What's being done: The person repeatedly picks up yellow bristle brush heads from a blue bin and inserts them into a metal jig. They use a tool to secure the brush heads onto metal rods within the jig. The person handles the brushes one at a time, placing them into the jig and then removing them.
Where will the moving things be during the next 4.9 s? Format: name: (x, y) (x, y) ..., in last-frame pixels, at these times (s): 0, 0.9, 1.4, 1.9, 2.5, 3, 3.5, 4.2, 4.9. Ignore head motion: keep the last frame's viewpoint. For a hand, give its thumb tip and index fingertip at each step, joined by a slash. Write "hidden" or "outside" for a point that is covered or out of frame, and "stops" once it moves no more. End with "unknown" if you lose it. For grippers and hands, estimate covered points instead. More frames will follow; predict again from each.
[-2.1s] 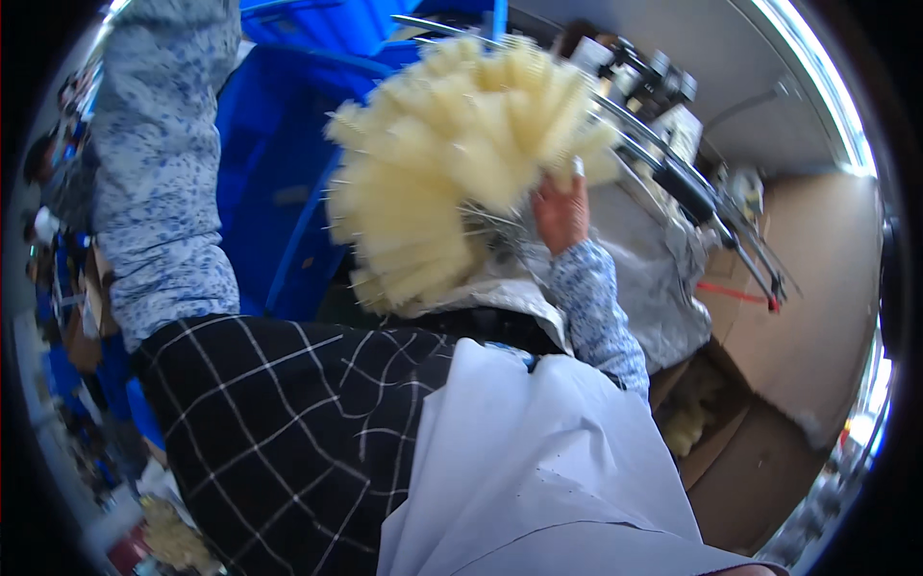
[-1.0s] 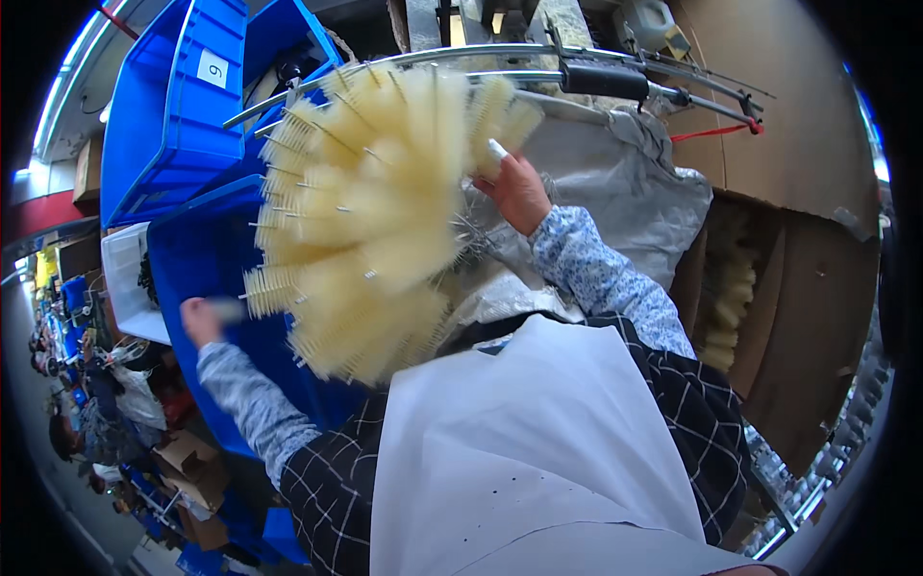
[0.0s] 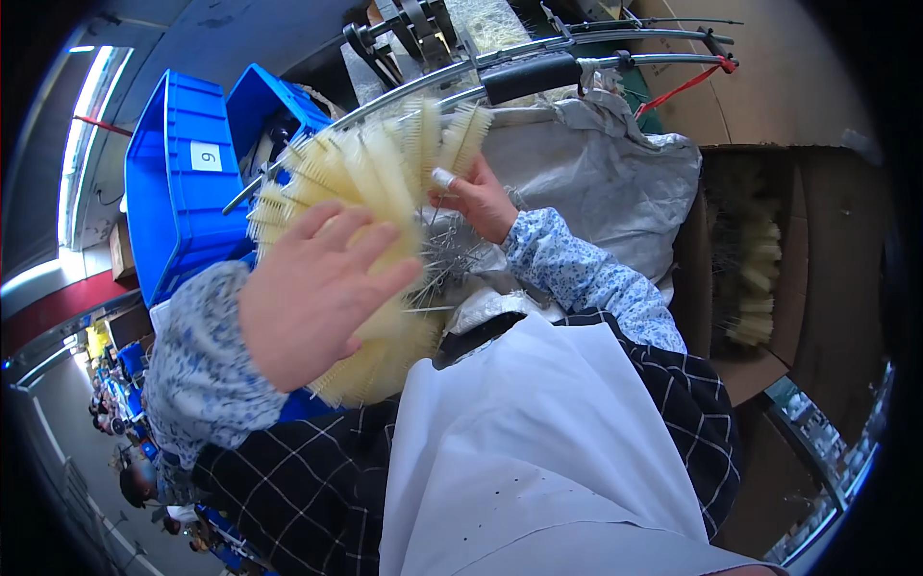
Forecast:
fanned bundle of yellow brushes: (353, 238) (357, 291) (354, 315) (320, 239) stops
yellow bristle brush: (461, 147) (411, 153) (585, 86) (565, 70) (491, 26) (481, 22) (496, 17) (456, 28) (437, 34)
yellow bristle brush: hidden hidden hidden (378, 311) (356, 313) (361, 304) (376, 304) (360, 314) (367, 296)
left hand: (355, 332)/(405, 266) (385, 214)/(387, 137) (360, 233)/(340, 196) (375, 338)/(380, 287) (316, 374)/(319, 343) (318, 360)/(324, 322) (328, 364)/(339, 323) (306, 369)/(306, 338) (316, 337)/(321, 302)
right hand: (441, 172)/(444, 142) (398, 187)/(387, 170) (554, 94)/(562, 79) (583, 79)/(574, 70) (515, 29)/(507, 17) (515, 23)/(495, 16) (540, 23)/outside (512, 34)/(506, 21) (491, 38)/(485, 33)

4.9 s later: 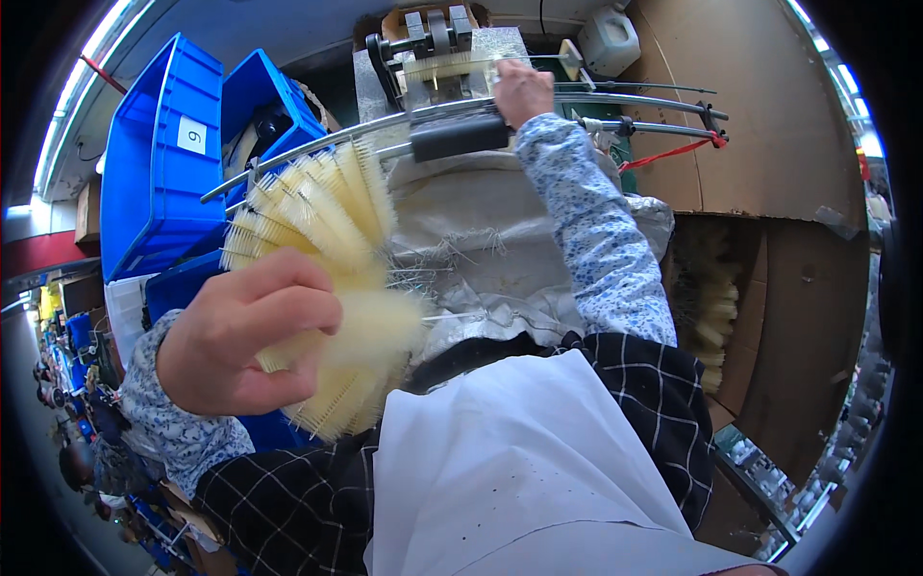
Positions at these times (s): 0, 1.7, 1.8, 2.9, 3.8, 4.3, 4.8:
yellow bristle brush: (454, 65) (501, 262) (501, 262) (501, 262) (501, 262) hidden hidden
yellow bristle brush: (368, 325) (495, 64) (493, 64) (478, 62) (508, 59) (553, 132) (505, 273)
yellow bristle brush: hidden (337, 301) (336, 302) (237, 316) (251, 300) (454, 248) (515, 76)
left hand: (308, 359)/(323, 327) (306, 330)/(312, 292) (303, 329)/(309, 294) (142, 355)/(114, 321) (168, 332)/(142, 288) (376, 267)/(395, 225) (452, 256)/(481, 223)
right hand: (503, 78)/(498, 72) (534, 72)/(516, 59) (534, 72)/(515, 59) (523, 76)/(522, 64) (550, 70)/(549, 55) (615, 131)/(604, 119) (547, 96)/(534, 77)

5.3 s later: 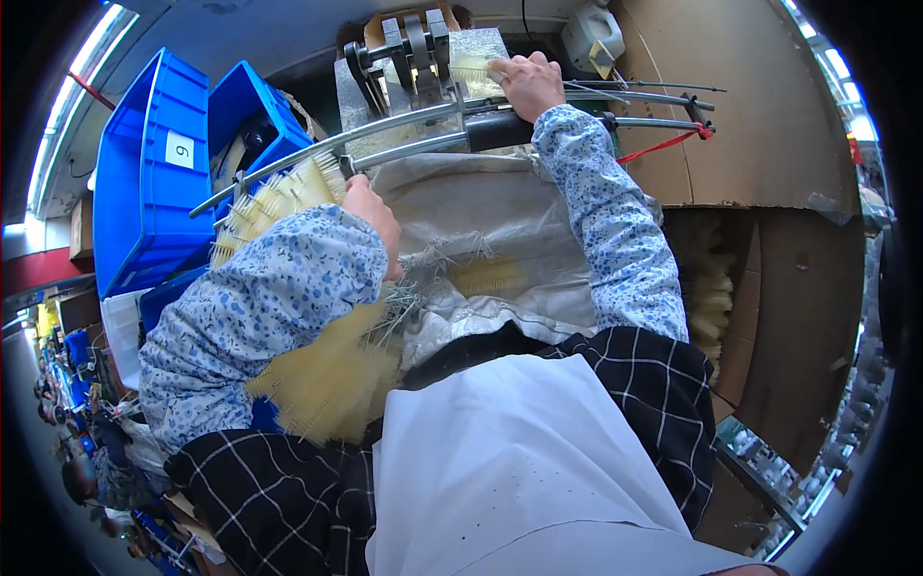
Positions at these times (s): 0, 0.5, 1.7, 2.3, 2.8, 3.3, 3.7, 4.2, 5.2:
yellow bristle brush: (479, 69) (473, 67) (431, 69) (453, 67) (514, 63) (490, 273) stops
yellow bristle brush: hidden hidden (357, 285) (338, 270) (366, 204) (437, 177) (483, 69) (485, 70) (494, 60)
yellow bristle brush: hidden hidden hidden hidden hidden hidden (371, 282) (353, 276) (389, 284)
left hand: (399, 275)/(359, 238) (389, 275)/(389, 222) (329, 334)/(356, 311) (238, 318)/(263, 295) (294, 199)/(324, 177) (392, 231)/(416, 178) (342, 316)/(368, 285) (310, 308)/(327, 275) (324, 314)/(353, 289)
right hand: (504, 74)/(492, 65) (504, 71)/(486, 62) (479, 80)/(479, 70) (494, 79)/(492, 66) (582, 68)/(573, 62) (490, 176)/(471, 149) (512, 75)/(504, 64) (508, 74)/(505, 66) (539, 74)/(542, 53)

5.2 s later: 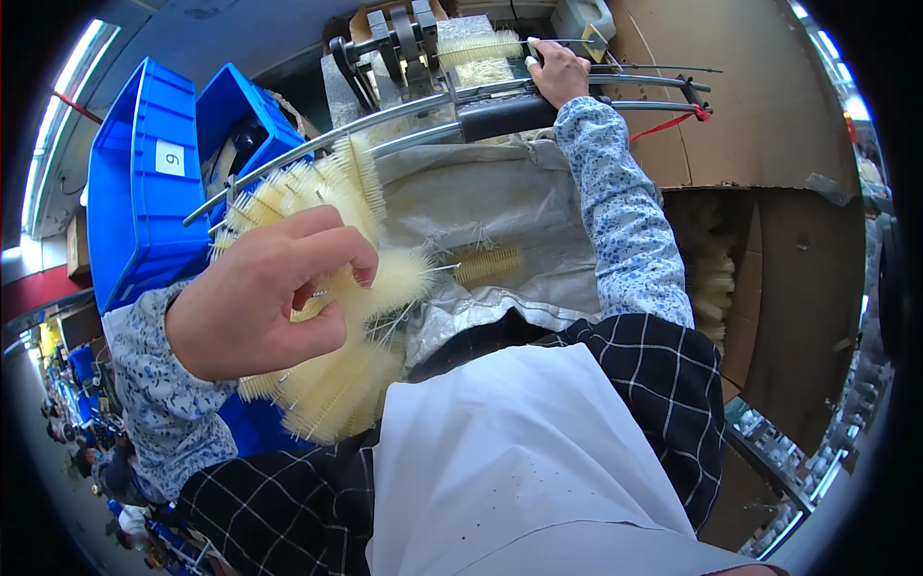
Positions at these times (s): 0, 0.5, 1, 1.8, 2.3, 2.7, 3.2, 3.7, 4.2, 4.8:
yellow bristle brush: (483, 49) (402, 66) (452, 56) (495, 259) stops
yellow bristle brush: (382, 281) (379, 289) (384, 270) (481, 185) (473, 60) (466, 57) (466, 58) (483, 49) (459, 54) (410, 63)
yellow bristle brush: hidden hidden hidden hidden (365, 232) (351, 235) (294, 209) (317, 214) (303, 202) (328, 200)
left hand: (319, 314)/(347, 287) (324, 317)/(357, 288) (310, 307)/(338, 282) (428, 198)/(445, 173) (365, 230)/(377, 202) (326, 230)/(346, 207) (252, 214)/(273, 172) (274, 214)/(299, 178) (251, 213)/(280, 162) (271, 205)/(302, 158)
right hand: (530, 61)/(533, 39) (457, 73)/(454, 66) (500, 65)/(495, 52) (531, 193)/(494, 167) (498, 66)/(488, 52) (492, 64)/(482, 51) (494, 66)/(482, 53) (524, 58)/(523, 29) (505, 65)/(502, 49) (462, 75)/(458, 62)

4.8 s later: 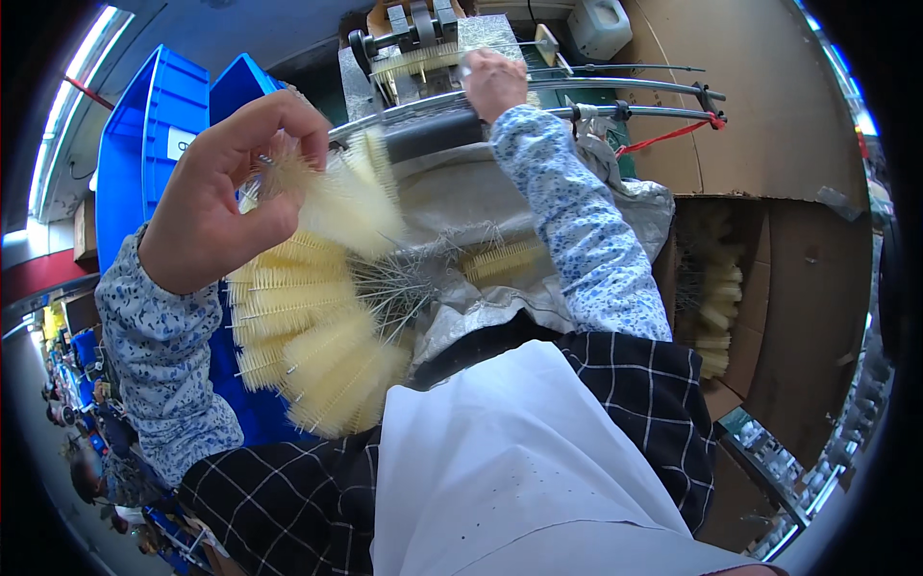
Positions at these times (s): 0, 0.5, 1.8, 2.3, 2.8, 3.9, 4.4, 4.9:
yellow bristle brush: (421, 60) (500, 46) (492, 255) (492, 255) (492, 255) (492, 255) hidden hidden
yellow bristle brush: (335, 199) (332, 189) (478, 58) (495, 49) (455, 53) (502, 46) (495, 247) (495, 247)
yellow bristle brush: hidden hidden (325, 226) (293, 222) (294, 203) (370, 167) (446, 147) (483, 55)
left hand: (278, 203)/(310, 157) (293, 169)/(305, 121) (282, 230)/(299, 202) (245, 232)/(249, 192) (242, 221)/(243, 181) (308, 168)/(328, 137) (418, 148)/(428, 105) (348, 195)/(374, 172)
right hand: (473, 73)/(470, 60) (560, 41)/(555, 33) (506, 61)/(493, 50) (537, 59)/(540, 30) (502, 65)/(502, 52) (566, 43)/(562, 36) (474, 156)/(454, 138) (511, 62)/(500, 50)

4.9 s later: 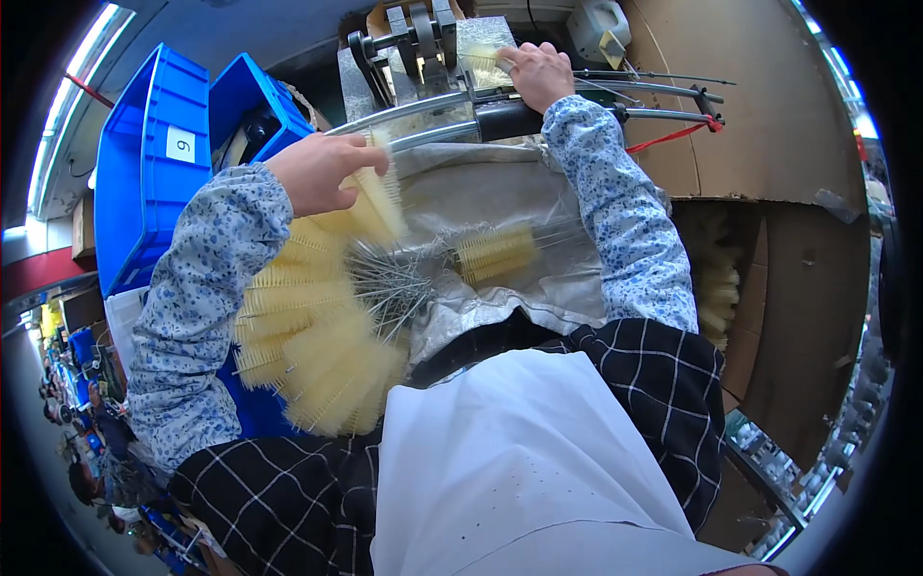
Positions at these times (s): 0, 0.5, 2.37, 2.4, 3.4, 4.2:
yellow bristle brush: (485, 58) (480, 49) (499, 51) (504, 51) (487, 231) (487, 231)
yellow bristle brush: (372, 202) (343, 176) (332, 170) (335, 170) (494, 61) (483, 52)
yellow bristle brush: hidden hidden (382, 168) (382, 168) (382, 177) (357, 200)
left hand: (348, 194)/(375, 172) (310, 175)/(340, 142) (291, 166)/(307, 128) (290, 165)/(303, 127) (388, 161)/(396, 115) (347, 179)/(344, 161)
right hand: (512, 65)/(501, 52) (512, 53)/(490, 42) (534, 61)/(534, 50) (541, 58)/(540, 47) (522, 69)/(509, 57) (507, 55)/(489, 48)

